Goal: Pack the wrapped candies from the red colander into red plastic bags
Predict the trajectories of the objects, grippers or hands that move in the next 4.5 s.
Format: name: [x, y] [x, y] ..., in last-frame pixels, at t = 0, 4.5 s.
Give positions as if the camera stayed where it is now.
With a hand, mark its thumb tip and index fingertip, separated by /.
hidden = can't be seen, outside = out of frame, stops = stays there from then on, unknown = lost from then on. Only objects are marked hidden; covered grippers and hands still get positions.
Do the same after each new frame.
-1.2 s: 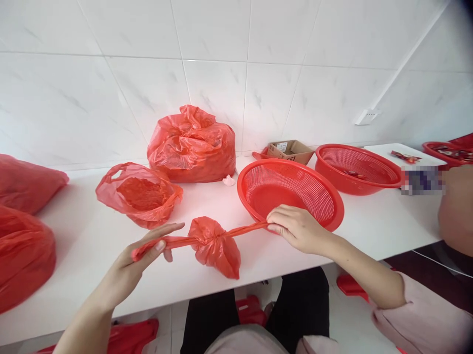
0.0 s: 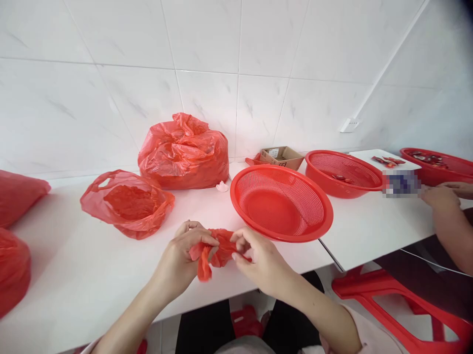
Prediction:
left hand: [214, 248]/[216, 249] [176, 207]/[176, 205]

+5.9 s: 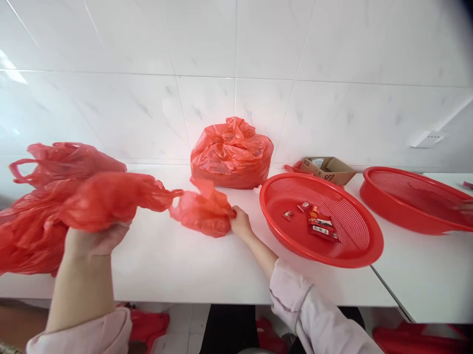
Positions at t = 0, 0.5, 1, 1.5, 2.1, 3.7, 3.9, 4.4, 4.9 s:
small red plastic bag: [111, 201] [175, 219] [268, 264] [256, 274] [282, 295] [281, 261] [274, 251] [275, 257] [274, 254]
small red plastic bag: [203, 210] [198, 185] stops
small red wrapped candy: [288, 214] [288, 214] [288, 214] [288, 214] [288, 214] [326, 216] [302, 220] [274, 245] [274, 245]
red candy with white label: [304, 206] [304, 206] [304, 206] [304, 206] [304, 206] hidden hidden hidden [324, 204]
left hand: [126, 187]/[127, 190] [181, 223]/[176, 215] [202, 232]/[199, 235] [219, 239]/[219, 240] [237, 278]/[242, 276] [242, 253]/[237, 234] [250, 252]/[244, 227] [253, 258]/[244, 230] [253, 246]/[243, 226]
right hand: [226, 213]/[226, 213] [229, 202]/[221, 201] [293, 236]/[286, 247] [284, 278]/[276, 255] [334, 312]/[306, 277] [320, 208]/[324, 209] [301, 224]/[293, 218] [326, 203]/[320, 196] [317, 198]/[312, 201]

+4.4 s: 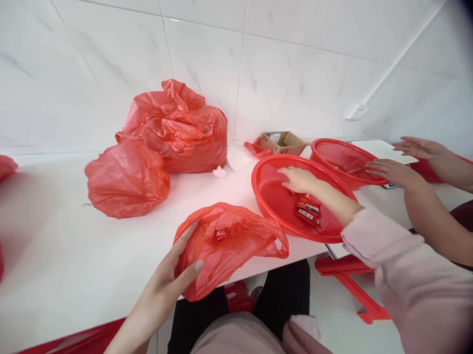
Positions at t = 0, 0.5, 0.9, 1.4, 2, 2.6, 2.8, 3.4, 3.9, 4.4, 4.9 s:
small red plastic bag: [225, 246] [223, 245] [223, 245] [221, 246] [213, 247] [220, 246] stops
red candy with white label: hidden [274, 182] [208, 255] stops
large red and yellow candy packet: [308, 206] [308, 206] [308, 206] [268, 215] [211, 228] [206, 233] stops
red candy packet with white label: [306, 215] [306, 215] [306, 215] [306, 215] [306, 215] [308, 217] [304, 211] [223, 245] stops
small red and orange candy: [272, 184] [272, 184] [272, 184] [272, 184] [272, 184] [272, 184] [272, 184] [272, 184] [306, 206] [315, 199] [293, 211]
left hand: [199, 256]/[193, 224] [195, 245]/[190, 220] [195, 241]/[187, 217] [193, 242]/[185, 219] [191, 241]/[185, 218] [187, 243]/[181, 221] [186, 243]/[179, 220] [186, 245]/[178, 222] [189, 247]/[181, 223] [192, 243]/[182, 222] [193, 243]/[183, 221]
right hand: [277, 180]/[273, 173] [267, 177]/[264, 180] [273, 191]/[268, 180] unknown

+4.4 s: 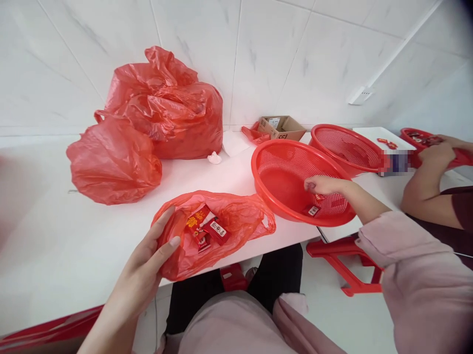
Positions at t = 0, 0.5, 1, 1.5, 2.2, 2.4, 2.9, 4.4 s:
small red plastic bag: [211, 232] [211, 232] [203, 236] [191, 239] [186, 259] [182, 274] [193, 265] [207, 233]
small red and orange candy: [310, 186] [287, 198] [249, 217] [182, 252] hidden hidden hidden hidden
small dark red candy with white label: [313, 210] [309, 209] [185, 236] [185, 236] hidden hidden hidden hidden
left hand: [181, 230]/[172, 208] [182, 230]/[174, 208] [181, 230]/[171, 205] [147, 246]/[124, 214] outside/[44, 205] unknown
right hand: [313, 197]/[306, 196] [309, 211]/[308, 206] [215, 212]/[212, 209] [244, 226]/[236, 223] [296, 189]/[280, 186] [271, 146]/[256, 145] [186, 171]/[138, 177] [234, 194]/[225, 198]

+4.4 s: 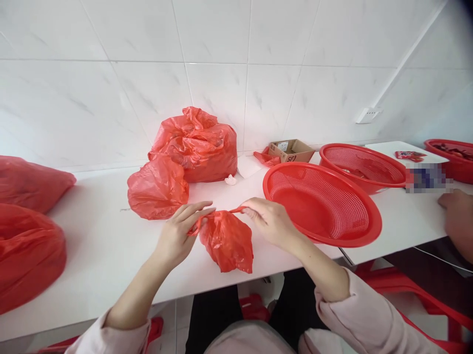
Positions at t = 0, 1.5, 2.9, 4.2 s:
small red plastic bag: [227, 240] [225, 254] [222, 251] [225, 237]
left hand: [197, 222]/[211, 214] [205, 247]/[210, 234] [175, 265]/[183, 291] [221, 232]/[220, 232]
right hand: [248, 207]/[241, 211] [242, 226]/[239, 231] [247, 207]/[251, 212] [236, 237]/[236, 234]

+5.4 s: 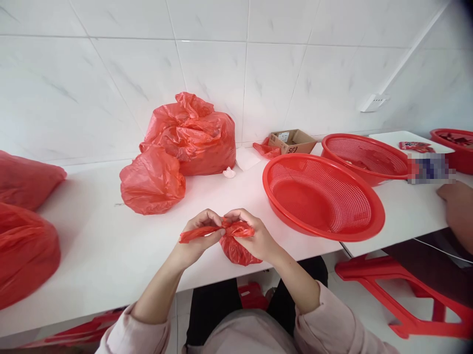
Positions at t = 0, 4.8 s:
red plastic colander: [367, 158] [297, 192]
left hand: [224, 229]/[218, 229] [142, 195]/[144, 195]
right hand: [229, 234]/[225, 220] [339, 230]/[331, 222]

